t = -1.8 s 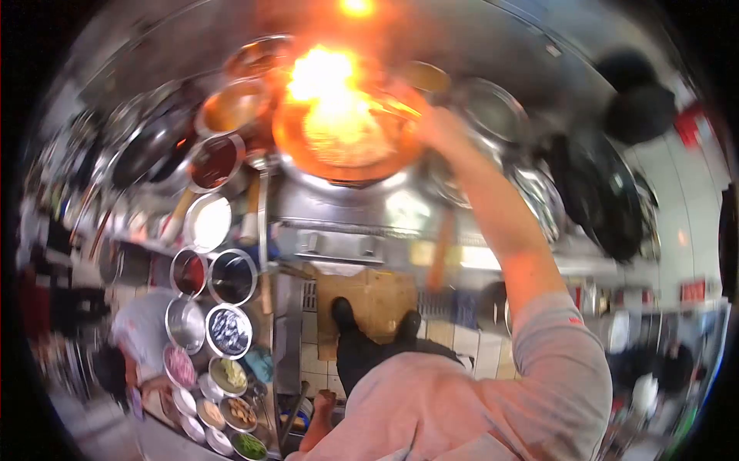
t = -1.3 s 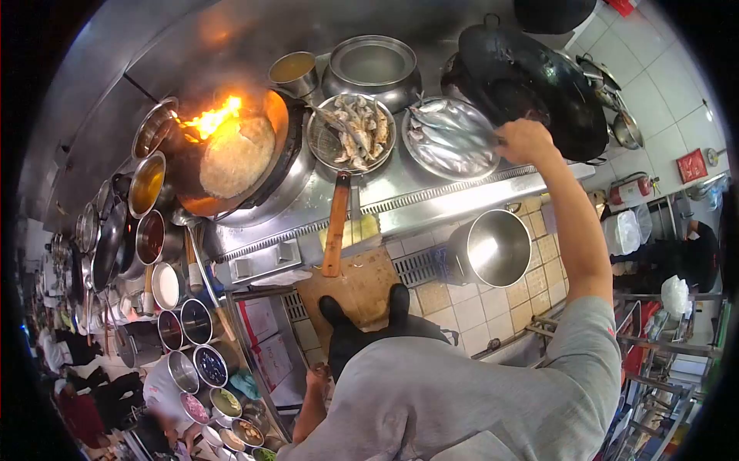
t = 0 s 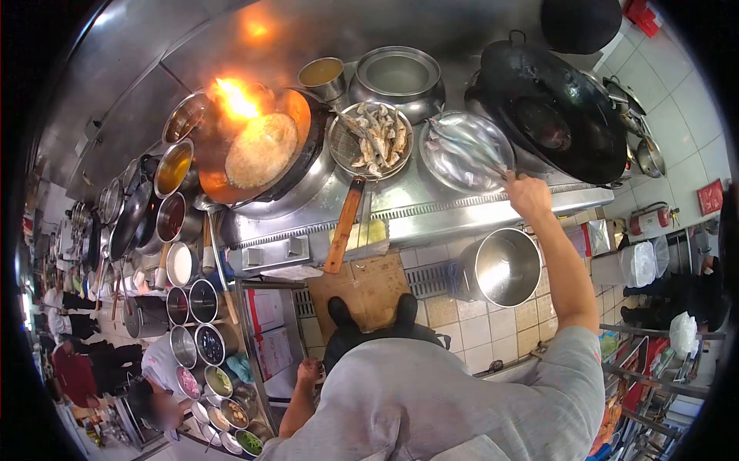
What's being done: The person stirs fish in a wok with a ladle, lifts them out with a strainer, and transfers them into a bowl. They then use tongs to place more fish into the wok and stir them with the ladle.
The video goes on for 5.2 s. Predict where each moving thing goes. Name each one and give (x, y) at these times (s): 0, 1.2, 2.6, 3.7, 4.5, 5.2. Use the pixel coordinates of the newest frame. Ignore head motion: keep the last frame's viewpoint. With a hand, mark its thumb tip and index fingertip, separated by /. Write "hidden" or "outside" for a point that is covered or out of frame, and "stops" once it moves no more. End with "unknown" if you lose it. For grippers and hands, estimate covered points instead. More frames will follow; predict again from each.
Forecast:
metal tongs: (476, 159) (212, 170) (463, 137) (254, 139) (404, 105) (461, 146)
left hand: (317, 360)/(320, 364) (306, 380)/(310, 382) (325, 366)/(324, 363) (302, 362)/(305, 361) (314, 368)/(317, 367) (329, 367)/(328, 367)
right hand: (510, 185)/(513, 175) (220, 164)/(225, 156) (489, 144)/(488, 141) (271, 130)/(279, 126) (424, 118)/(441, 112) (488, 156)/(490, 148)

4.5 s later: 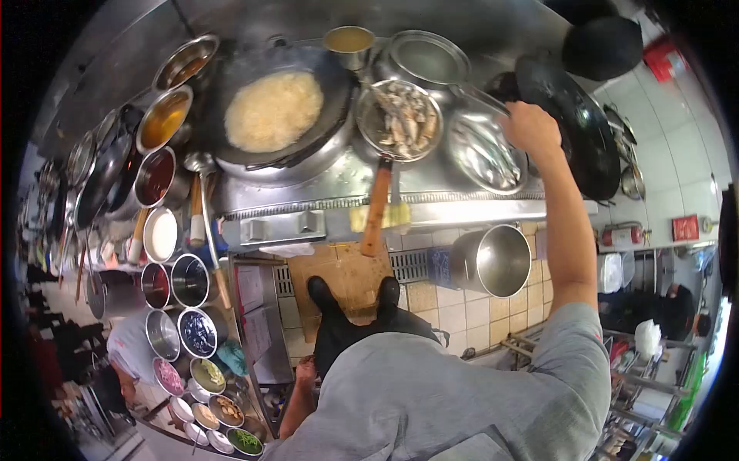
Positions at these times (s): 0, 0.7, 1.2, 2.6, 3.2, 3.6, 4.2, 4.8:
metal tongs: (483, 100) (498, 145) (510, 124) (504, 141) (513, 164) (457, 113) (211, 132) (365, 77)
raw silver fish: hidden hidden hidden hidden hidden (412, 70) (199, 127) hidden
left hand: (313, 356)/(315, 354) (334, 355)/(331, 354) (331, 357)/(330, 356) (314, 356)/(317, 356) (331, 372)/(332, 371) (320, 370)/(322, 370) (299, 386)/(302, 383) (294, 365)/(297, 362)
right hand: (502, 119)/(514, 118) (521, 161)/(521, 153) (534, 145)/(534, 141) (529, 159)/(535, 155) (531, 184)/(533, 181) (485, 137)/(487, 126) (227, 135)/(235, 125) (391, 98)/(407, 93)

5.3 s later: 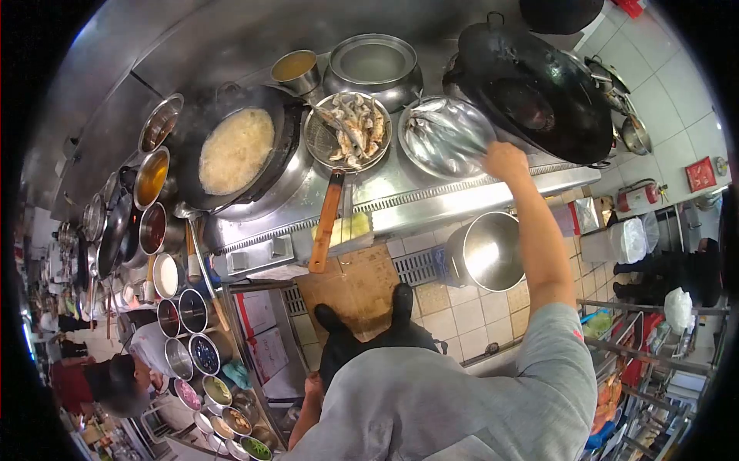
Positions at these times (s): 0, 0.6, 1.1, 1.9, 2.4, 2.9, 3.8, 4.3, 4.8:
metal tongs: (460, 148) (454, 117) (221, 167) (333, 81) (452, 124) (444, 107) (195, 136) (232, 100) (438, 172)
raw silver fish: hidden (408, 99) (193, 188) (221, 184) hidden hidden hidden hidden hidden
left hand: (318, 371)/(320, 372) (324, 366)/(322, 366) (301, 359)/(304, 360) (322, 361)/(325, 361) (326, 363)/(326, 361) (332, 381)/(332, 382) (298, 362)/(301, 361) (288, 338)/(292, 338) (316, 282)/(320, 284)
right hand: (487, 158)/(497, 155) (480, 135)/(483, 121) (246, 150)/(247, 139) (366, 88)/(369, 71) (482, 130)/(485, 126) (477, 117)/(480, 110) (207, 123)/(201, 116) (252, 97)/(248, 81) (452, 199)/(461, 190)

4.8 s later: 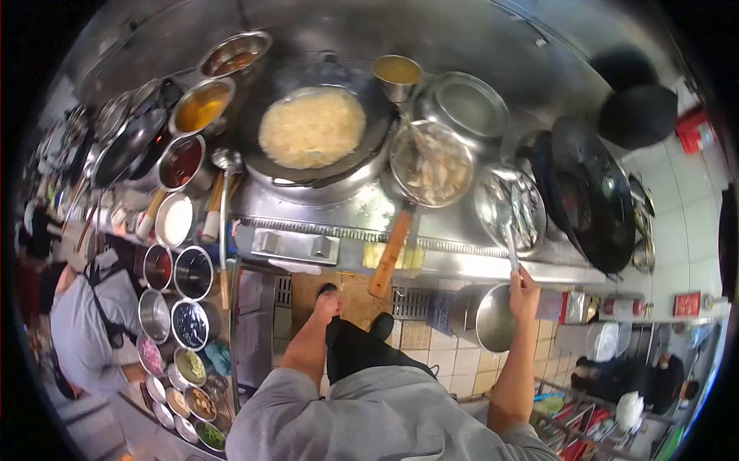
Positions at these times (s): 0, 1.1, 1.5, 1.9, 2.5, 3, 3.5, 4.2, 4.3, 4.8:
metal tongs: (510, 244) (529, 208) (546, 215) (542, 173) (350, 113) (347, 116) (346, 118) (271, 216) (257, 226) (240, 222)
left hand: (337, 292)/(340, 295) (350, 279)/(353, 280) (318, 321)/(320, 324) (317, 342)/(313, 342) (293, 354)/(295, 355) (285, 344)/(288, 345) (295, 330)/(295, 329) (333, 291)/(332, 272) (335, 292)/(333, 273) (337, 298)/(336, 278)
right hand: (516, 272)/(521, 266) (534, 223)/(542, 225) (551, 237)/(557, 234) (556, 207)/(559, 196) (362, 121)/(374, 120) (360, 126)/(373, 123) (358, 130)/(376, 126) (274, 243)/(288, 225) (263, 251)/(275, 236) (231, 249)/(253, 226)

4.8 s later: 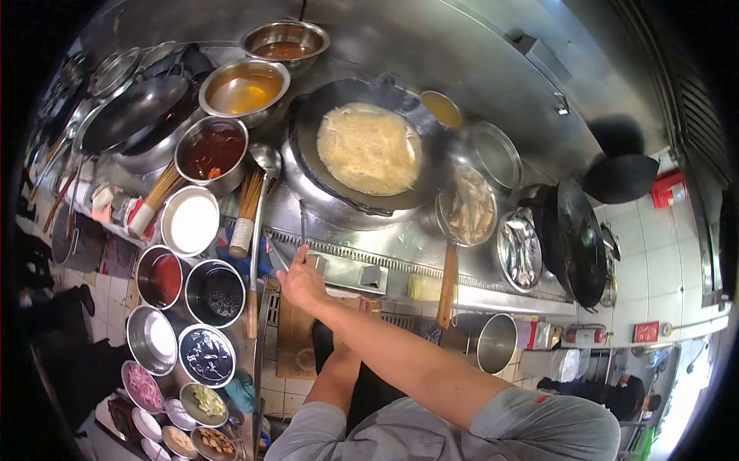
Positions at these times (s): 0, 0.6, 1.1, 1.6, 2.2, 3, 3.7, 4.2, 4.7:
metal tongs: (291, 240) (309, 247) stops
wire strainer with wooden handle: (461, 224) (461, 224) (460, 225) (459, 222) (509, 299) outside outside outside outside
batch of fried fish: (471, 204) (471, 204) (477, 208) (479, 210) (547, 298) outside outside stops
left hand: (367, 326)/(365, 306) (383, 321)/(381, 302) (380, 320)/(374, 304) (381, 320)/(382, 301) (376, 322)/(380, 300) (460, 455)/(461, 449) outside outside outside
right hand: (281, 272)/(310, 247) (438, 332)/(439, 327) (461, 315)/(448, 317) (471, 289)/(467, 290) (501, 427)/(494, 421) outside outside outside outside

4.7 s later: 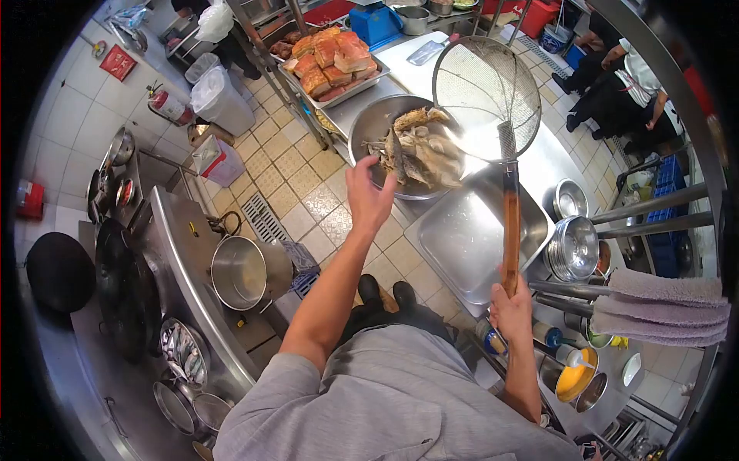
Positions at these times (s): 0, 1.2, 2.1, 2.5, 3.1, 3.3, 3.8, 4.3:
wire strainer with wooden handle: (497, 121) (533, 137) (254, 216) (196, 378) (222, 456) (221, 453) (222, 445) (220, 443)
left hand: (390, 175)/(372, 159) (410, 163)/(424, 145) (332, 366)/(329, 371) (335, 392)/(330, 391) (315, 410)/(318, 408) stops
right hand: (496, 286)/(500, 270) (498, 302)/(502, 283) (385, 345)/(372, 328) (301, 407)/(296, 396) (256, 448)/(256, 445) (260, 447)/(260, 445) (259, 431)/(265, 428) (256, 432)/(262, 431)

